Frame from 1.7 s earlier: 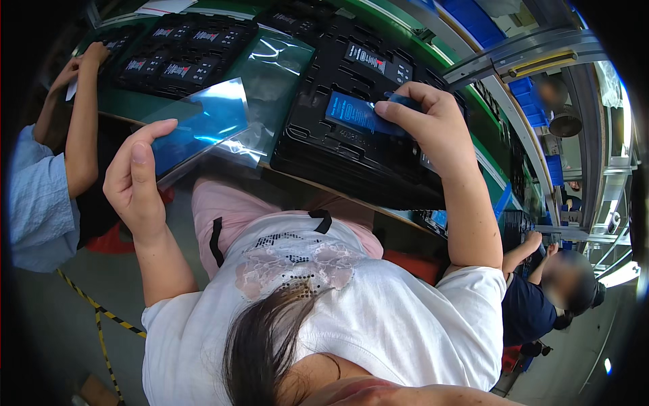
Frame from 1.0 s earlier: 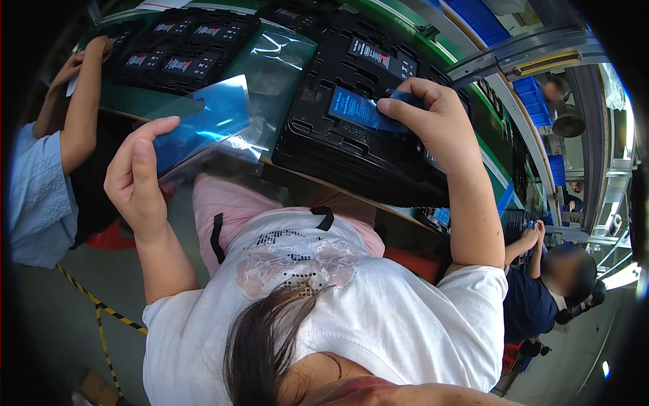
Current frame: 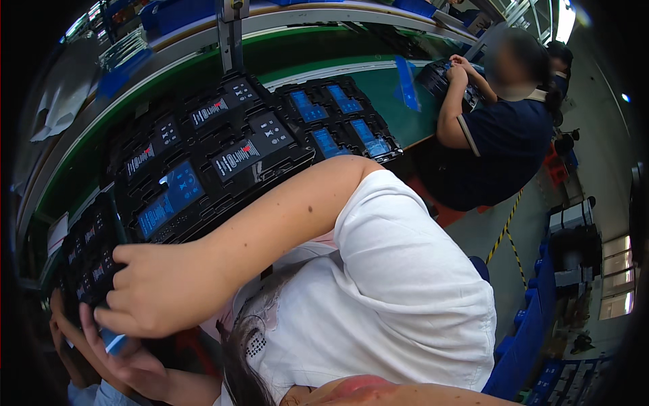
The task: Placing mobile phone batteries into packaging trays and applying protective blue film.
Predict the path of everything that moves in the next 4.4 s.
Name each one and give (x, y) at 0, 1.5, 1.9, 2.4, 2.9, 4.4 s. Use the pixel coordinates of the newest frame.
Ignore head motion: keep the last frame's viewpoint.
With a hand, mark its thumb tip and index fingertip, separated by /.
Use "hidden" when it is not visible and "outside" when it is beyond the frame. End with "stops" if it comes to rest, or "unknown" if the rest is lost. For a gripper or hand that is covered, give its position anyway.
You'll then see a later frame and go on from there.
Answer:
blue protective film piece: (115, 340) (256, 83) (153, 246) (191, 170) (220, 125) (246, 151)
clear backing sheet: (118, 344) (140, 243) (120, 243) stops
left hand: (108, 366)/(80, 308) (134, 242)/(126, 235) (133, 238)/(133, 199) (179, 196)/(162, 156) (206, 194)/(195, 162) unknown
right hand: (152, 334)/(125, 318) (283, 74)/(262, 74) (198, 227)/(154, 231) (214, 149)/(215, 138) (255, 115)/(258, 103) (257, 140)/(267, 128)

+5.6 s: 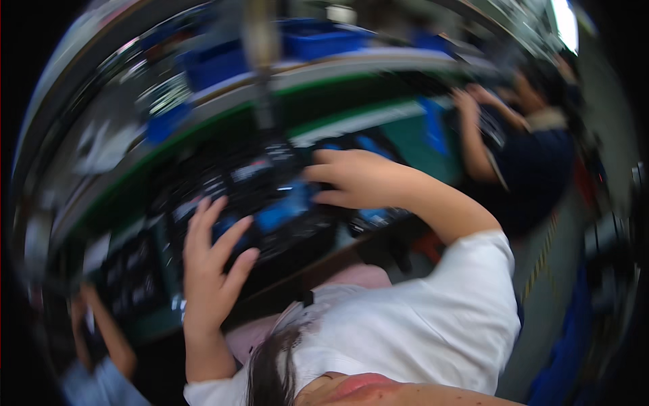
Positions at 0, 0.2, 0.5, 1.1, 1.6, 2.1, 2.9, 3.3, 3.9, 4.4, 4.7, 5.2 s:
clear sheet of blue films: hidden (162, 114) (162, 114) (164, 115) (166, 97) (185, 79) (157, 79) (128, 275) (124, 298) (120, 297) (158, 317) (142, 341)
blue protective film piece: hidden hidden hidden hidden hidden hidden hidden hidden hidden hidden (160, 301) (158, 275)
left hand: (254, 254)/(245, 223) (228, 246)/(212, 218) (235, 240)/(212, 214) unknown
right hand: (322, 199)/(310, 181) (275, 149)/(269, 137) (179, 120)/(176, 107) (168, 114)/(181, 101) (174, 75)/(184, 73) (181, 70)/(192, 64) (165, 65)/(178, 48) (202, 199)/(155, 217) (161, 192)/(132, 220) (156, 281)/(112, 263) (178, 283)/(152, 295) (164, 244)/(140, 263)

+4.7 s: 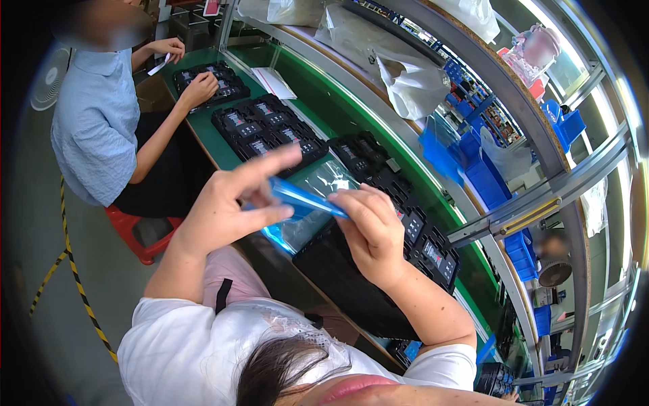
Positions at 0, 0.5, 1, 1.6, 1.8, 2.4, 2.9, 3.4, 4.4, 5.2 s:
clear sheet of blue films: (302, 200) (272, 181) (271, 134) (332, 166) (330, 165) (330, 168) (331, 171) (327, 184) (319, 216) (344, 216)
blue protective film piece: (330, 206) (380, 214) (410, 170) (402, 208) (400, 206) (400, 211) (399, 210) (397, 212) hidden (400, 213)
left hand: (285, 215)/(285, 154) (226, 161)/(245, 172) (335, 214)/(292, 147) (335, 224)/(314, 174) (334, 225)/(315, 172) unknown
right hand: (343, 219)/(335, 196) (407, 216)/(397, 199) (425, 182)/(426, 181) (416, 205)/(419, 211) (414, 205)/(416, 211) (415, 210)/(416, 217) (413, 210)/(416, 217) (409, 213)/(416, 214) (364, 257)/(389, 204) (388, 248)/(391, 238)

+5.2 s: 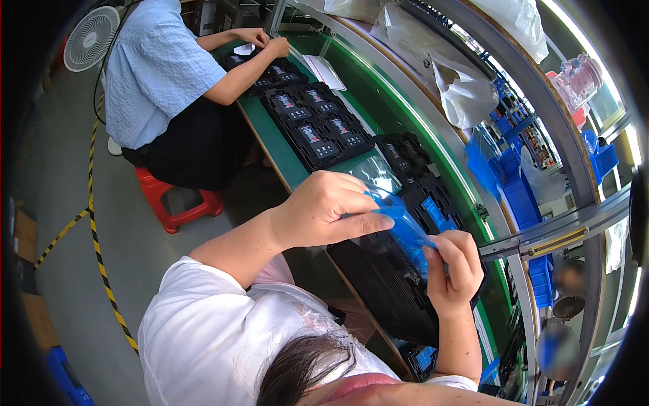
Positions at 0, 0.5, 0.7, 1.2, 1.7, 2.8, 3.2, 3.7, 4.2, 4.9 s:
clear sheet of blue films: (390, 211) (305, 80) (252, 101) (376, 161) (385, 169) stops
blue protective film piece: (414, 239) (508, 218) (478, 215) (465, 258) (459, 262) (460, 264) (460, 263) (449, 271) (465, 264) (462, 264)
left hand: (384, 231)/(368, 219) (298, 124)/(287, 82) (368, 163)/(321, 91) (384, 209)/(388, 164) (377, 210)/(385, 166) (377, 207)/(385, 166) (378, 209)/(387, 166) (374, 207)/(382, 166) stops
right hand: (426, 250)/(432, 239) (522, 234)/(516, 230) (489, 227)/(484, 230) (480, 261)/(482, 267) (472, 266)/(475, 269) (470, 267)/(475, 269) (470, 266)/(476, 268) (458, 290)/(463, 282) (479, 265)/(478, 271) (473, 267)/(475, 272)

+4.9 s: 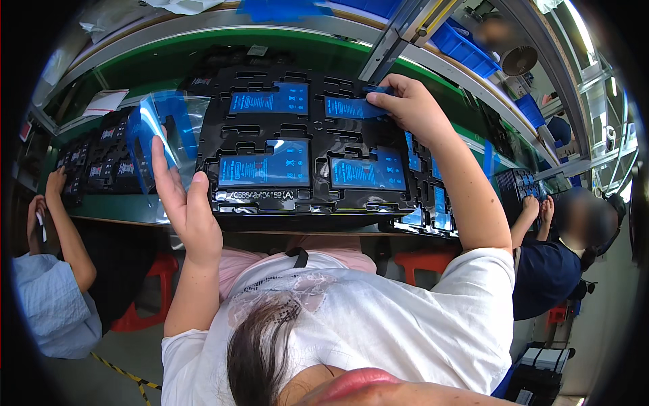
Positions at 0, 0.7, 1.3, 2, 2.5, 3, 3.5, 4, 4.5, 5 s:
clear sheet of blue films: (165, 139) (164, 136) (165, 137) (166, 138) (168, 139) (170, 138) (163, 138) (165, 162) stops
blue protective film piece: (355, 106) (354, 108) (356, 108) (355, 107) (367, 96) (368, 98) (346, 106) (360, 105) (369, 103) (369, 103)
right hand: (367, 99)/(376, 100) (366, 101)/(379, 101) (378, 106)/(387, 75) (386, 100)/(397, 108) (402, 88)/(406, 94) (400, 88)/(404, 87) (364, 99)/(373, 95) (372, 91)/(381, 89) (378, 92)/(387, 85) (388, 94)/(394, 93)

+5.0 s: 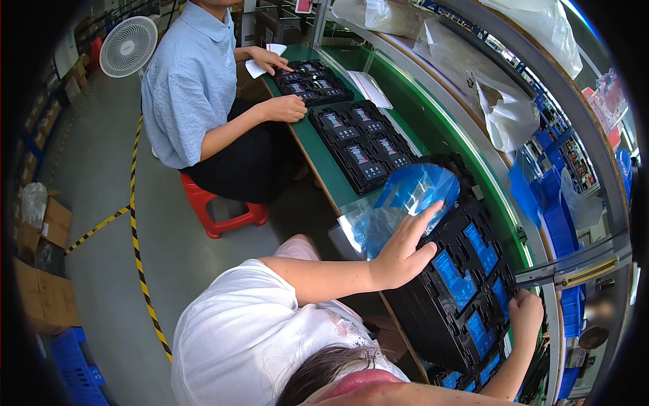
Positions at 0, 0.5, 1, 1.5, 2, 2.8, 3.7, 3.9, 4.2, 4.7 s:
clear sheet of blue films: (408, 201) (404, 206) (408, 206) (407, 209) (407, 207) (407, 209) (439, 209) stops
blue protective film piece: (502, 297) (502, 297) (502, 298) (502, 298) (502, 297) (500, 295) (496, 296) (487, 302) (512, 288) (526, 269)
left hand: (429, 246)/(438, 204) (428, 247)/(436, 205) (429, 247)/(438, 205) (429, 246)/(438, 206) (428, 246)/(440, 208) (427, 247)/(440, 211) (420, 237)/(436, 204) stops
right hand: (515, 302)/(518, 304) (514, 293)/(519, 298) (511, 296)/(518, 299) (515, 296)/(519, 296) (511, 296)/(518, 298) (515, 300)/(518, 302) (509, 311)/(512, 304) (495, 324)/(500, 316) (521, 296)/(524, 295) (526, 289)/(533, 281)

